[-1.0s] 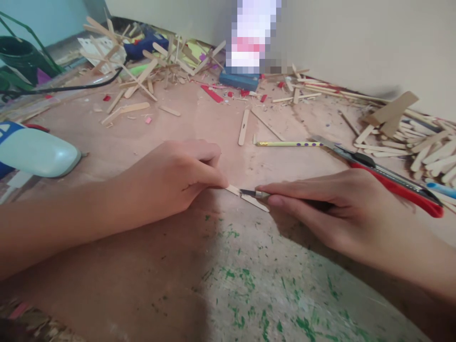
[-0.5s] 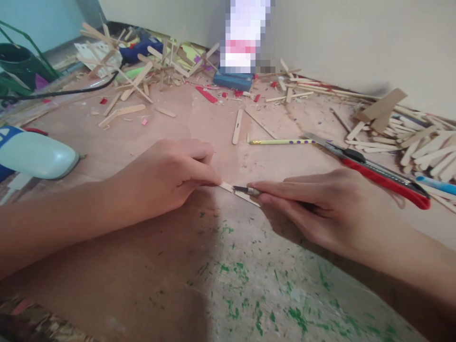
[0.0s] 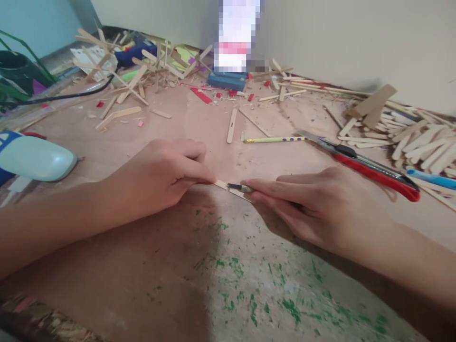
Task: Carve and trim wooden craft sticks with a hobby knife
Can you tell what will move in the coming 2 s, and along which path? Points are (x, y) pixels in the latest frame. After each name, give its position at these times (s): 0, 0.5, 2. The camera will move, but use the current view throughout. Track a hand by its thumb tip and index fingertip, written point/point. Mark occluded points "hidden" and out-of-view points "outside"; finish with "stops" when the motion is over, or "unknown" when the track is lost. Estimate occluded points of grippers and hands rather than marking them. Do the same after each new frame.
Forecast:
wooden-handled carving knife: (271, 195) (268, 198) (260, 203)
right hand: (253, 195)/(252, 205) (254, 194)/(251, 204) (250, 199)/(258, 222)

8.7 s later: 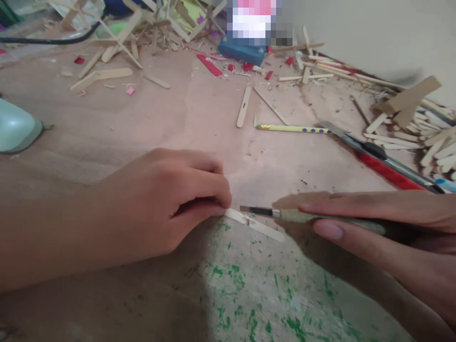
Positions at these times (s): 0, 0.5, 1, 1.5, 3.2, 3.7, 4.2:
wooden craft stick: (249, 222) (249, 222) (248, 224) (247, 227) (244, 232) stops
wooden-handled carving knife: (310, 219) (307, 220) (307, 221) (301, 223) hidden (307, 230) hidden
right hand: (298, 217)/(289, 199) (295, 219)/(288, 204) (293, 221)/(287, 208) (286, 219)/(280, 209) unknown

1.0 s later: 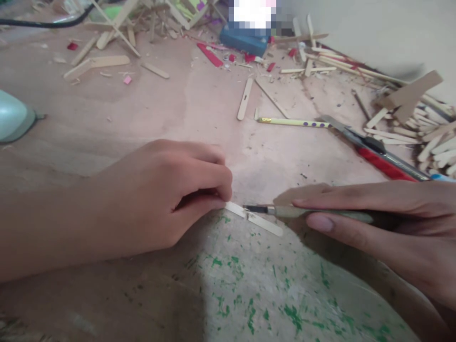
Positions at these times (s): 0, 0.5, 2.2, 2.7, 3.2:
wooden craft stick: (249, 217) (247, 220) (244, 225) stops

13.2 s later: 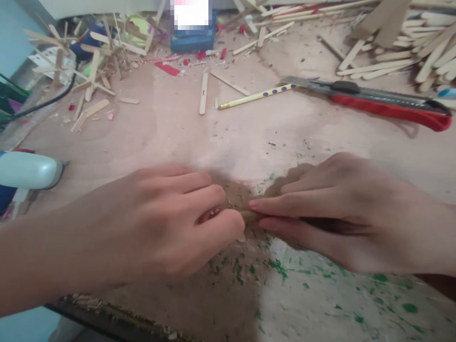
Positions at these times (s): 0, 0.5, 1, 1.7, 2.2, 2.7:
wooden craft stick: (222, 219) (223, 223) (224, 223) (220, 214) (219, 214) (200, 146)
wooden-handled carving knife: (261, 217) (260, 220) (260, 219) (260, 196) (260, 180) (281, 214)
left hand: (219, 212)/(205, 237) (219, 197)/(218, 203) (215, 193)/(206, 215) (202, 192)/(205, 208) (193, 201)/(216, 216) (205, 143)/(201, 156)
right hand: (261, 221)/(258, 228) (257, 218)/(263, 232) (257, 221)/(270, 238) unknown

